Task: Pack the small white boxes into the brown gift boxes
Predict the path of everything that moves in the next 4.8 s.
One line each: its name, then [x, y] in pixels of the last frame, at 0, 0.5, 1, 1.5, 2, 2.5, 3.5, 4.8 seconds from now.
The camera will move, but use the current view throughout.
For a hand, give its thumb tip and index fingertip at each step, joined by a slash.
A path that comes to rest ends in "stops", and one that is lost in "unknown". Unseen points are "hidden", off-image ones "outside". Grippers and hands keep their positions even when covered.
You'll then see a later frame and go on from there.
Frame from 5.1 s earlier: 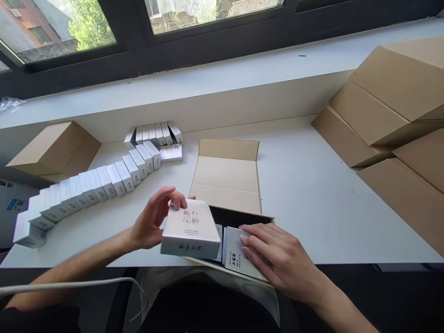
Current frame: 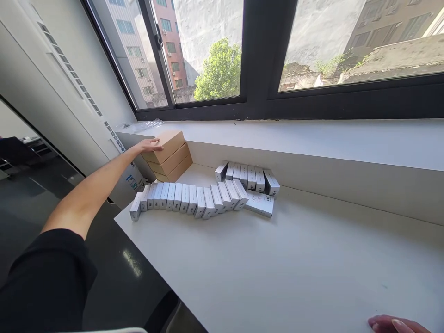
long row of small white boxes: [191, 198] [191, 198] [189, 196] [184, 198] [218, 241] [291, 285] [298, 283] [246, 250]

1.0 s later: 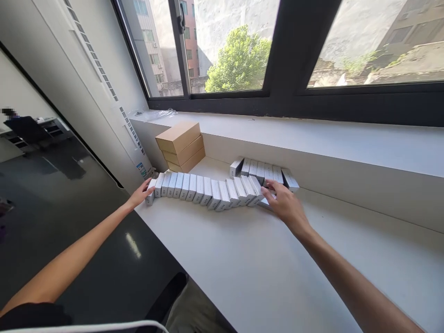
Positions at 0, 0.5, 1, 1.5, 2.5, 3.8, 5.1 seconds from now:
long row of small white boxes: [205, 190] [200, 192] [233, 238] [302, 282] [304, 279] [261, 247] [270, 249]
short row of small white boxes: [264, 173] [264, 173] [264, 173] [264, 173] [264, 173] [266, 181] [267, 183]
left hand: [153, 186]/[150, 179] [160, 171]/[158, 167] [185, 196]/[184, 187] [232, 209]/[228, 192] outside [242, 168]/[238, 161] [223, 227]/[225, 208]
right hand: [261, 190]/[262, 184] [235, 191]/[242, 184] [295, 255]/[304, 240] outside outside [290, 216]/[286, 204] [328, 283]/[323, 282]

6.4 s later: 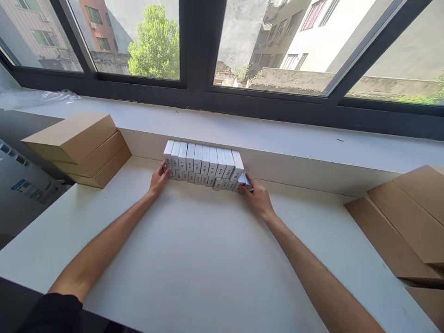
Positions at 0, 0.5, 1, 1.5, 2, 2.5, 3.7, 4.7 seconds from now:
left hand: [171, 168]/[167, 159] [177, 172]/[171, 161] [164, 163]/[169, 157] [164, 163]/[168, 159] [173, 167]/[170, 163] [172, 164]/[169, 157] [177, 169]/[171, 160] [175, 166]/[172, 160]
right hand: [243, 185]/[248, 173] [234, 184]/[239, 172] [254, 176]/[261, 166] [242, 173]/[242, 159] [240, 189]/[242, 175] [237, 181]/[252, 164] [198, 186]/[189, 180] [227, 174]/[236, 167]

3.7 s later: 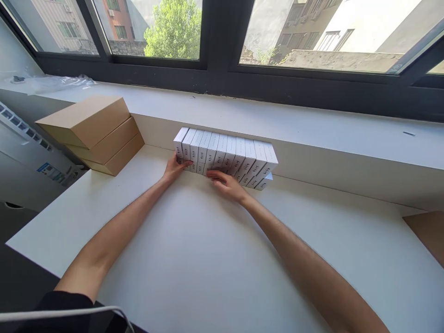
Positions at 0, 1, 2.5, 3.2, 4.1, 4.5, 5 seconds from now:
brown gift box with hinged lid: hidden hidden hidden outside [224, 299] [231, 301] [272, 288]
left hand: [191, 162]/[184, 151] [190, 158]/[185, 151] [181, 216]/[182, 203] [194, 273]/[198, 244] [180, 277]/[173, 266] [168, 265]/[179, 238] outside/[189, 272]
right hand: [215, 181]/[204, 175] [250, 170]/[261, 162] unknown

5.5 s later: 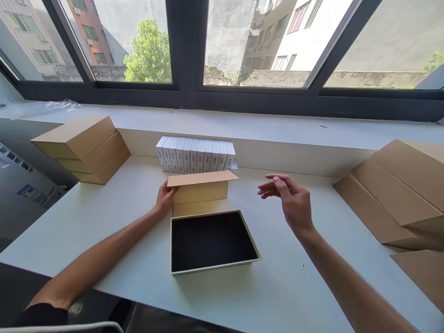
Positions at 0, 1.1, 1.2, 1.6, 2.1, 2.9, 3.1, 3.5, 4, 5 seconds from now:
brown gift box with hinged lid: [210, 233] [205, 233] [207, 233] [206, 234] [205, 238] [204, 237] [203, 237] [201, 235] [199, 241] [200, 244]
small white box: hidden [277, 182] [286, 185] [201, 239] [180, 249] [180, 249] [180, 249] hidden hidden hidden
small white box: hidden hidden hidden hidden hidden [243, 154] [242, 168] [179, 245] [171, 247] [172, 248]
right hand: [272, 178]/[262, 179] [284, 184]/[287, 180] [292, 192]/[297, 186] [209, 227]/[203, 223] [216, 179]/[211, 184] [252, 151]/[254, 151] [252, 165]/[254, 164] [186, 244]/[181, 229] [176, 251]/[177, 222] [232, 171]/[236, 160]

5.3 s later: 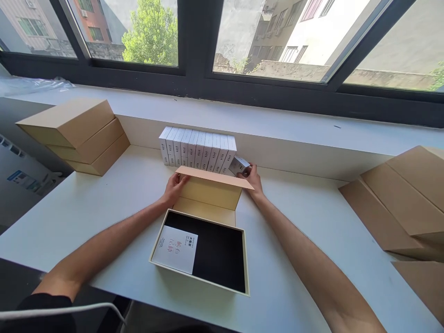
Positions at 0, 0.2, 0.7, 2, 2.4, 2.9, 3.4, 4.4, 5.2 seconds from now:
brown gift box with hinged lid: [202, 243] [201, 242] [201, 240] [204, 242] [197, 238] [201, 238] [201, 238] [203, 247] [165, 228]
small white box: [239, 166] [265, 175] [218, 266] [221, 264] hidden hidden hidden hidden hidden
small white box: hidden hidden hidden [262, 149] [213, 262] [217, 264] [215, 251] [224, 265] hidden
left hand: [189, 175]/[188, 173] [189, 175]/[188, 173] [186, 175]/[187, 171] [188, 176]/[189, 171] [186, 176]/[187, 171] [186, 175]/[187, 171] [187, 175]/[187, 171] [161, 176]/[178, 193] [130, 271]/[152, 215]
right hand: [236, 171]/[244, 163] [276, 165]/[281, 163] [208, 248]/[196, 245] [272, 148]/[281, 138] [205, 249]/[210, 246] [218, 306]/[202, 254] [204, 273]/[202, 234] [300, 242]/[279, 243] [251, 208]/[249, 216]

